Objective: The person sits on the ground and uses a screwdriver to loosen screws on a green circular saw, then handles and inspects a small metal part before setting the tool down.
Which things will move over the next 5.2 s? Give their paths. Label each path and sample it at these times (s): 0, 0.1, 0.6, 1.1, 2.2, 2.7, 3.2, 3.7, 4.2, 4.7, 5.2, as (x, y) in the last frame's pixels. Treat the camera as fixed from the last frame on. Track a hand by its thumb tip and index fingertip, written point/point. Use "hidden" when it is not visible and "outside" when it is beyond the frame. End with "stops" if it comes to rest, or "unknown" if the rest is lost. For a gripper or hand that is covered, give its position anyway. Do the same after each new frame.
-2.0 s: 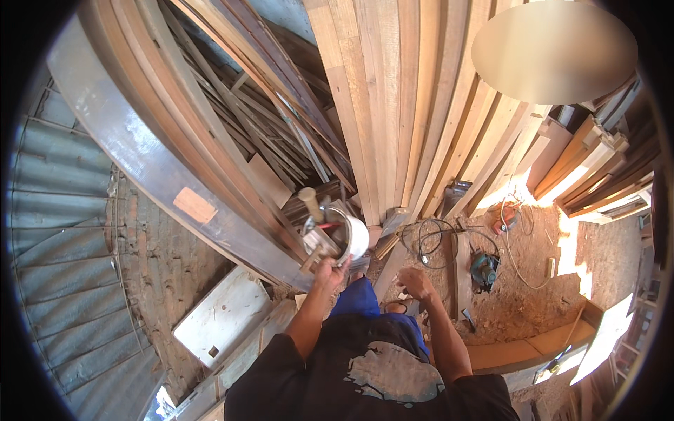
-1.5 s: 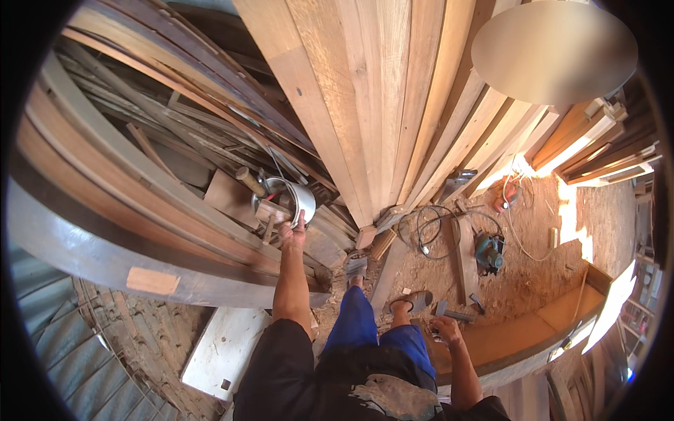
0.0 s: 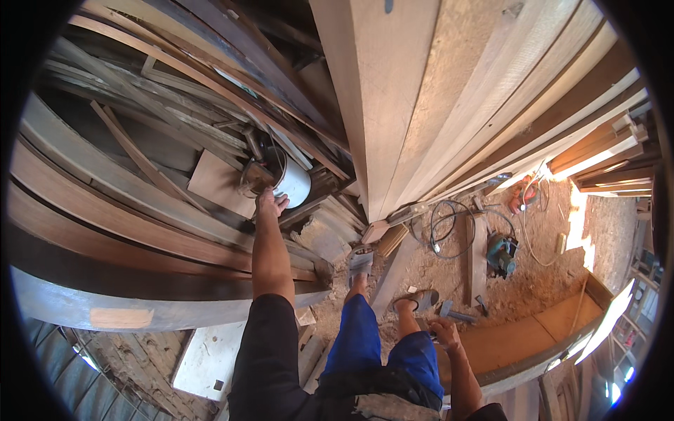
red-handled screwdriver: hidden hidden hidden hidden (505, 358) (441, 400) (447, 406) stops
left hand: (268, 184)/(273, 187) (266, 183)/(271, 187) (265, 191)/(269, 193) (276, 203)/(273, 209) (420, 262)/(416, 254) (455, 275)/(450, 267) (445, 316)/(445, 308) (432, 307)/(427, 307) (484, 282)/(488, 279) (500, 274)/(510, 270) (494, 234)/(492, 230)
right hand: (433, 325)/(429, 326) (432, 324)/(428, 324) (432, 324)/(428, 325) (427, 323)/(423, 320) (506, 355)/(506, 346) (466, 389)/(468, 391) (463, 366)/(465, 360) (424, 353)/(415, 355) (475, 310)/(479, 306) (483, 305)/(485, 304) (481, 310)/(480, 314)

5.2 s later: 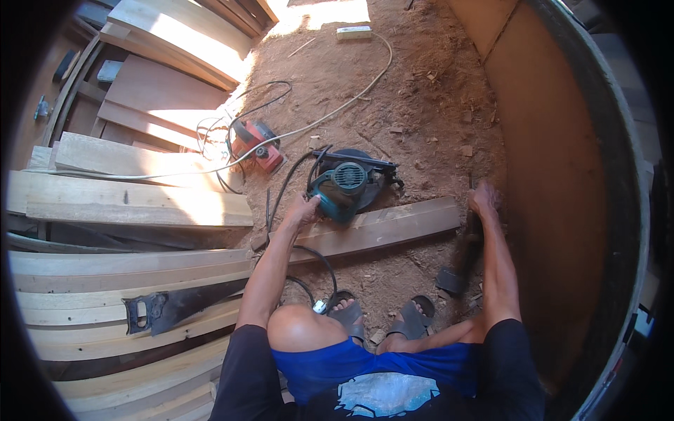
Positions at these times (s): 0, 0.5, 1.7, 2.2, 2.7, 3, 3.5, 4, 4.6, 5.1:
green circular saw: (348, 185) (356, 181) (378, 233) (377, 243) (386, 258) (381, 262) (376, 259) (391, 310) (377, 269) (372, 275)
left hand: (319, 194)/(317, 193) (334, 184)/(333, 182) (329, 208)/(365, 208) (349, 221)/(365, 226) (392, 261)/(382, 255) (391, 263)/(380, 258) (377, 278)/(365, 257) (304, 352)/(333, 343) (302, 258)/(342, 260) (288, 251)/(346, 246)
right hand: (472, 190)/(480, 188) (358, 169)/(370, 146) (403, 192)/(398, 201) (400, 204)/(402, 208) (372, 189)/(373, 202) (284, 234)/(295, 236) (269, 377)/(246, 363) (485, 368)/(483, 310) (400, 352)/(427, 315) (375, 308)/(382, 282)

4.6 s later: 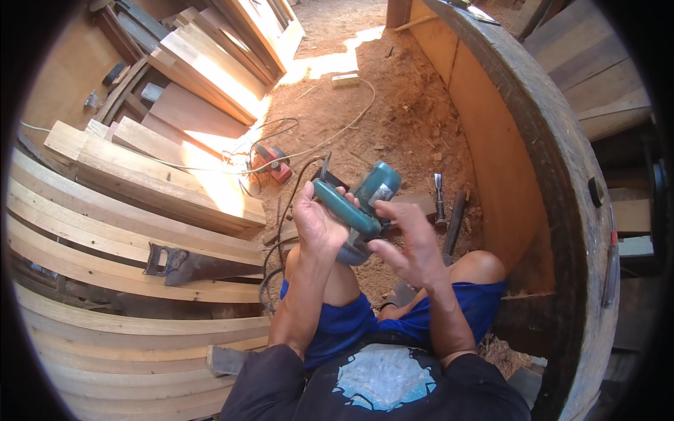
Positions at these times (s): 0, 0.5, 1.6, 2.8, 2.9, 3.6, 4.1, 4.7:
green circular saw: (358, 207) (354, 218) (375, 234) (351, 225) (350, 227) (358, 247) (361, 253) (362, 245)
left hand: (306, 182)/(331, 184) (297, 185)/(334, 181) (370, 201)/(367, 208) (329, 197)/(336, 193) (329, 198)/(336, 198) (359, 229)/(354, 224) (355, 239)/(358, 230) (370, 241)/(370, 229)
right hand: (375, 243)/(386, 199) (357, 229)/(361, 210) (367, 237)/(373, 227) (373, 225)/(379, 218) (371, 226)/(379, 220) (372, 253)/(385, 251) (396, 226)/(394, 238) (309, 208)/(309, 206)

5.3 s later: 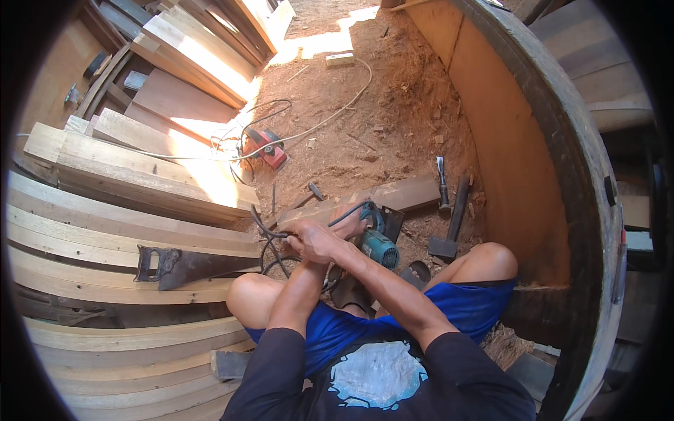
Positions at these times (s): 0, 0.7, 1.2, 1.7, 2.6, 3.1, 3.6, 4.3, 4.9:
red-handled screwdriver: (618, 263) (618, 263) (618, 263) (618, 263) (623, 254) (463, 205) (390, 231) (389, 230) (389, 224)
left hand: (367, 221)/(369, 199) (365, 202)/(357, 187) (348, 195)/(351, 196) (348, 195)/(352, 195) (355, 193)/(359, 204) (344, 193)/(351, 198) (349, 197)/(363, 201) (365, 204)/(377, 214) (372, 230)/(377, 215)
right hand: (291, 241)/(290, 236) (298, 236)/(295, 226) (407, 172)/(410, 164) (413, 172)/(416, 175) (621, 265)/(625, 259) (489, 246)/(492, 216) (399, 242)/(400, 226) (397, 234)/(398, 227) (397, 230)/(396, 227)

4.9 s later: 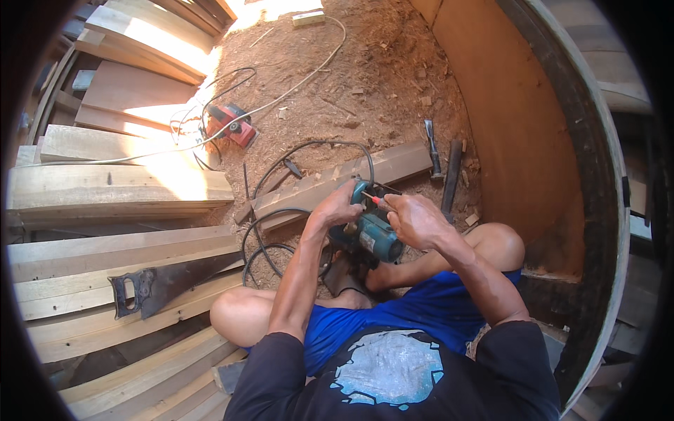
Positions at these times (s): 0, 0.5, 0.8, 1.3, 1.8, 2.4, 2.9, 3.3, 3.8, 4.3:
left hand: (361, 208)/(364, 190) (360, 206)/(360, 187) (363, 209)/(356, 190) (362, 206)/(362, 187) (364, 203)/(363, 187) (365, 197)/(363, 169) (353, 190)/(354, 170) (346, 175)/(359, 178) stops
right hand: (394, 213)/(391, 208) (396, 214)/(386, 202) (400, 216)/(389, 203) (394, 201)/(396, 206) (393, 191)/(395, 198) (392, 208)/(398, 203) (392, 207)/(387, 191) (392, 199)/(395, 191) (397, 199)/(399, 193) (398, 184)/(409, 183)

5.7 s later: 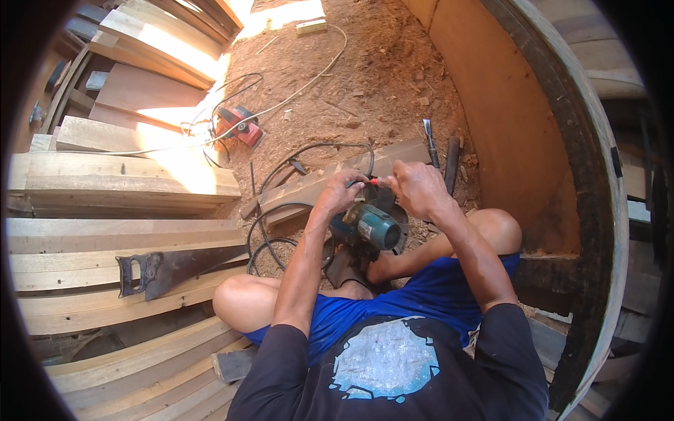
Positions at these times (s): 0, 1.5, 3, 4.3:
right hand: (392, 181)/(401, 176) (396, 194)/(397, 181) (407, 197)/(402, 181) unknown

